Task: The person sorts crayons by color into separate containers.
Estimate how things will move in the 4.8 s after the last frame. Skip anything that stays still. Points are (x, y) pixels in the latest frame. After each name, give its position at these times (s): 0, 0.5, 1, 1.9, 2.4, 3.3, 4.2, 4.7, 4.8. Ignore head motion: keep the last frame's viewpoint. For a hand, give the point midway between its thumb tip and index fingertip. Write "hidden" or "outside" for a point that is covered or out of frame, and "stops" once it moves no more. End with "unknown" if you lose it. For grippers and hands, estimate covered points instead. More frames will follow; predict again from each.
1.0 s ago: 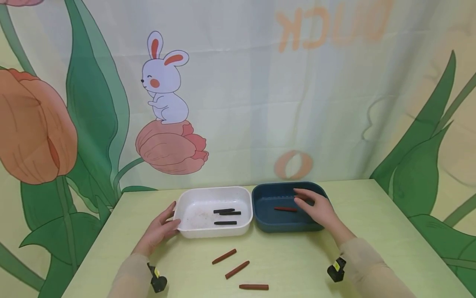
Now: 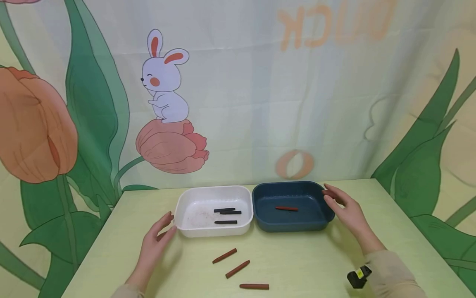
red crayon: (225, 255) (225, 255) (225, 255) (225, 255) (225, 255) (225, 255) (224, 254) (231, 250) (234, 250)
left hand: (179, 213) (191, 226) (207, 237) (222, 242) (222, 243) (226, 247) (225, 246) (231, 242) (233, 241)
right hand: (318, 188) (327, 189) (328, 189) (323, 196) stops

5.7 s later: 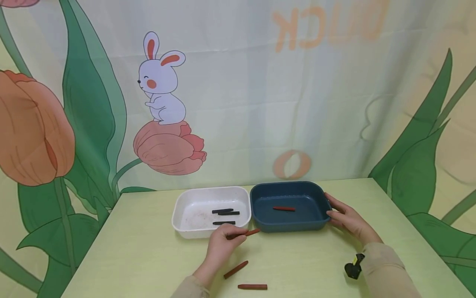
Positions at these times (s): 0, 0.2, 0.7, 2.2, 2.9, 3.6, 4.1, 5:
red crayon: (248, 233) (252, 230) (266, 219) (284, 203) (284, 219) stops
left hand: (247, 227) (252, 223) (263, 213) (280, 198) (278, 198) (276, 215) (258, 225) (229, 234)

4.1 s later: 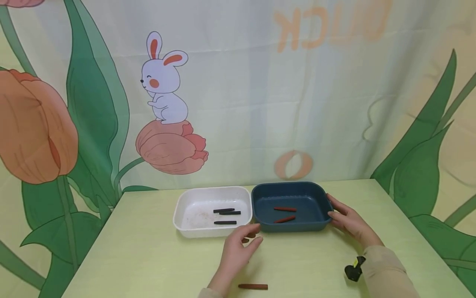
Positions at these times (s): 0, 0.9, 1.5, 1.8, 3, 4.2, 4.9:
red crayon: (238, 268) (238, 268) (238, 268) (238, 268) (238, 268) (239, 260) (250, 247)
left hand: (260, 225) (230, 233) (234, 245) (236, 250) (240, 257) (241, 252) (250, 240)

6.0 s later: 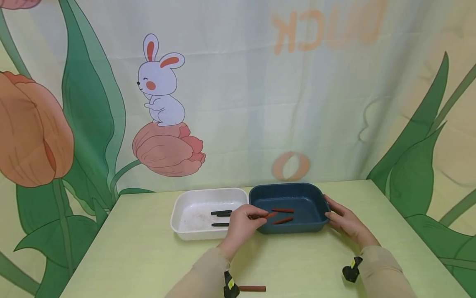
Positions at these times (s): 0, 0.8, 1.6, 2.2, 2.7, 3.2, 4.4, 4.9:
red crayon: (266, 216) (273, 204) (274, 214) stops
left hand: (265, 212) (273, 200) (271, 195) (276, 205) (275, 218) (270, 230) (251, 250) (254, 269)

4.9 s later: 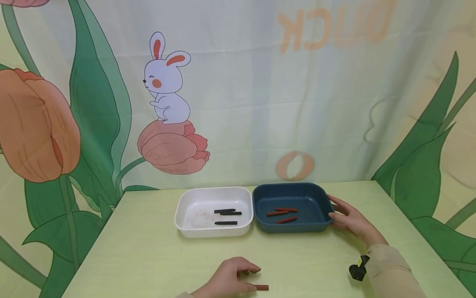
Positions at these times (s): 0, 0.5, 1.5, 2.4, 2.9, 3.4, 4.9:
red crayon: (259, 287) (259, 287) (256, 286) (265, 268) (273, 239) (279, 219) (283, 205)
left hand: (257, 268) (256, 274) (255, 277) (264, 259) (270, 233) (275, 215) (279, 201)

